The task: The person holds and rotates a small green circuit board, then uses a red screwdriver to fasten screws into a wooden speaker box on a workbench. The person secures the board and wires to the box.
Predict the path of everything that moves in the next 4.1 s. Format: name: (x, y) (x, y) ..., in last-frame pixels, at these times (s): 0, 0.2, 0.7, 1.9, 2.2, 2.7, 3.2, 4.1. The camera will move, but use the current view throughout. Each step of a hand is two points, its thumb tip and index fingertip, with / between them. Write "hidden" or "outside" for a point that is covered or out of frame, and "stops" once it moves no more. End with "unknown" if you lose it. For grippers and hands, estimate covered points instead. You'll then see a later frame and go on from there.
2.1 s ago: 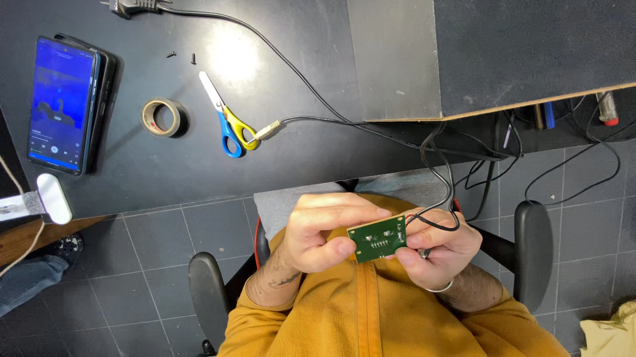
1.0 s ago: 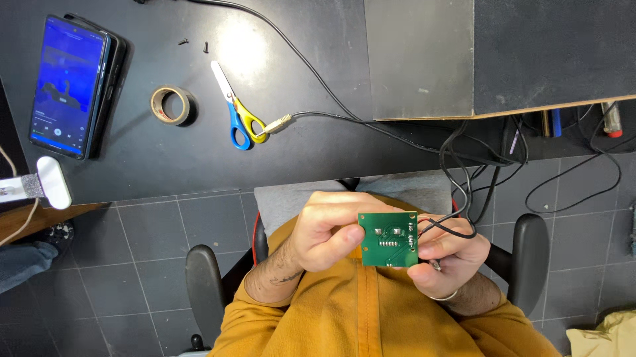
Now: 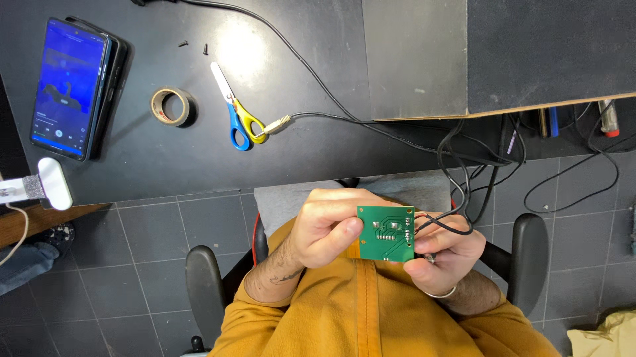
small green circuit board with wires: (387, 233) (385, 233) (385, 231) (393, 224) (394, 223) (387, 209) (399, 221) (404, 219)
stubby red and black screwdriver: (430, 258) (430, 257) (430, 254) (436, 243) (437, 242) (417, 236) (426, 207) hidden
left hand: (360, 219)/(395, 214) (359, 219)/(396, 212) (359, 219)/(394, 214) (368, 212)/(389, 220) (369, 211)/(390, 218) (363, 197)/(384, 202) (394, 243)/(380, 177) (422, 242)/(397, 190)
right hand: (410, 261)/(416, 246) (410, 259)/(416, 244) (408, 257)/(415, 242) (421, 253)/(422, 240) (424, 252)/(423, 241) (413, 233)/(418, 230) (385, 205)/(412, 203) (401, 215)/(404, 194)

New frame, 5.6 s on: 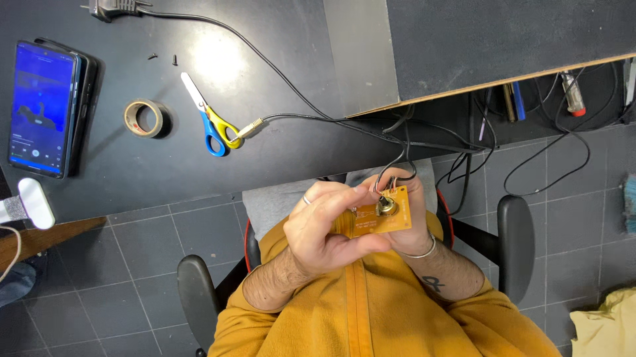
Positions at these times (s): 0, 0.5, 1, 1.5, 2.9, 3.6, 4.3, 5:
small green circuit board with wires: (380, 212) (376, 211) (357, 186) (359, 196) (363, 204) stops
stubby red and black screwdriver: hidden hidden (400, 202) (405, 208) (405, 222) stops
left hand: (394, 243)/(365, 188) (384, 240)/(362, 186) (325, 178)/(341, 154) (335, 191)/(357, 173) (346, 206)/(364, 195) (360, 226)/(360, 194) (359, 227)/(360, 199) (364, 233)/(359, 197)
right hand: (369, 205)/(380, 189) (369, 200)/(379, 192) (365, 206)/(378, 200) (374, 216)/(382, 205) (378, 233)/(387, 204) (375, 233)/(386, 209) stops

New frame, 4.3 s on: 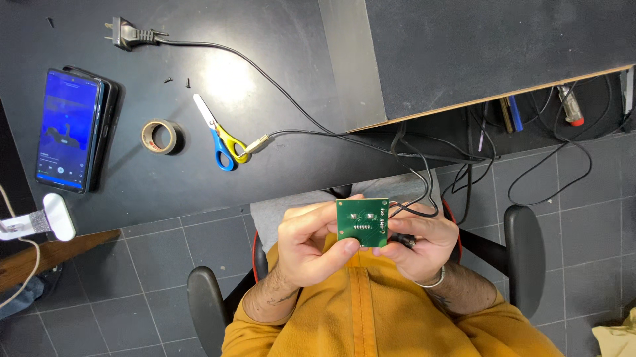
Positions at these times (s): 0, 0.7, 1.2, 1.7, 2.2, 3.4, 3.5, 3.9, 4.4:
left hand: (361, 239)/(361, 213) (366, 245)/(360, 211) (366, 250)/(360, 208) (367, 253)/(359, 206) (368, 253)/(359, 207) (364, 233)/(361, 209) stops

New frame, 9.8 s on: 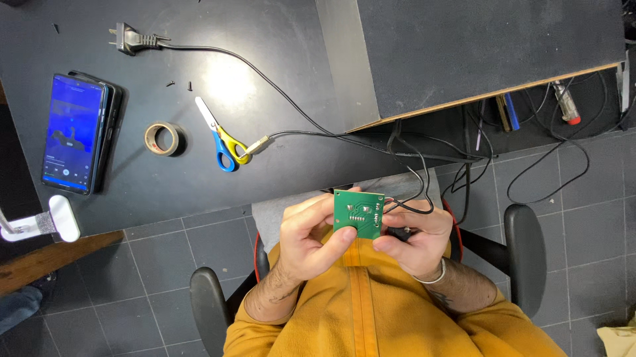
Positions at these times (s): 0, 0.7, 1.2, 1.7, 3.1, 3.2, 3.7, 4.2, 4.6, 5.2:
small green circuit board with wires: (358, 214) (357, 214) (357, 214) (352, 202) (370, 170) (381, 177) hidden hidden hidden hidden
stubby red and black screwdriver: (399, 233) (398, 233) (398, 231) (392, 217) (494, 169) (491, 170) (432, 188) (412, 178) (410, 182) (414, 177)
left hand: (355, 227)/(356, 205) (353, 226)/(354, 209) (352, 226)/(353, 208) (349, 212)/(348, 198) (397, 161)/(389, 138) (418, 168)/(408, 142) (398, 172)/(374, 147) (376, 154)/(351, 137) (385, 137)/(326, 77) (389, 116)/(411, 79)
right hand: (374, 242)/(385, 221) (370, 242)/(381, 220) (367, 239)/(378, 218) (363, 223)/(374, 205) (473, 166)/(484, 132) (470, 159)/(487, 129) (419, 181)/(431, 168) (399, 169)/(413, 160) (400, 173)/(409, 163) (400, 177)/(417, 158)

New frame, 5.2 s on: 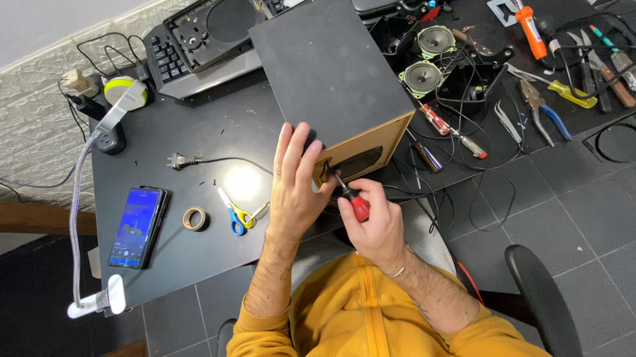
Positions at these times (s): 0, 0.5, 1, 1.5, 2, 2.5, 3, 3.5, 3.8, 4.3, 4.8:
left hand: (330, 166)/(318, 137) (326, 162)/(319, 139) (327, 164)/(322, 140) (326, 161)/(321, 141) (317, 161)/(321, 141) (313, 163)/(321, 142) (317, 159)/(322, 141) (323, 161)/(323, 142) (330, 161)/(324, 142) stops
right hand: (344, 200)/(352, 187) (345, 198)/(344, 194) (346, 195)/(349, 192) (344, 198)/(342, 188) (336, 204)/(326, 201) (336, 214)/(331, 204) (330, 212)/(338, 223) (338, 219)/(333, 209) (366, 196)/(350, 211) (337, 216)/(347, 219) (357, 202)/(341, 213)

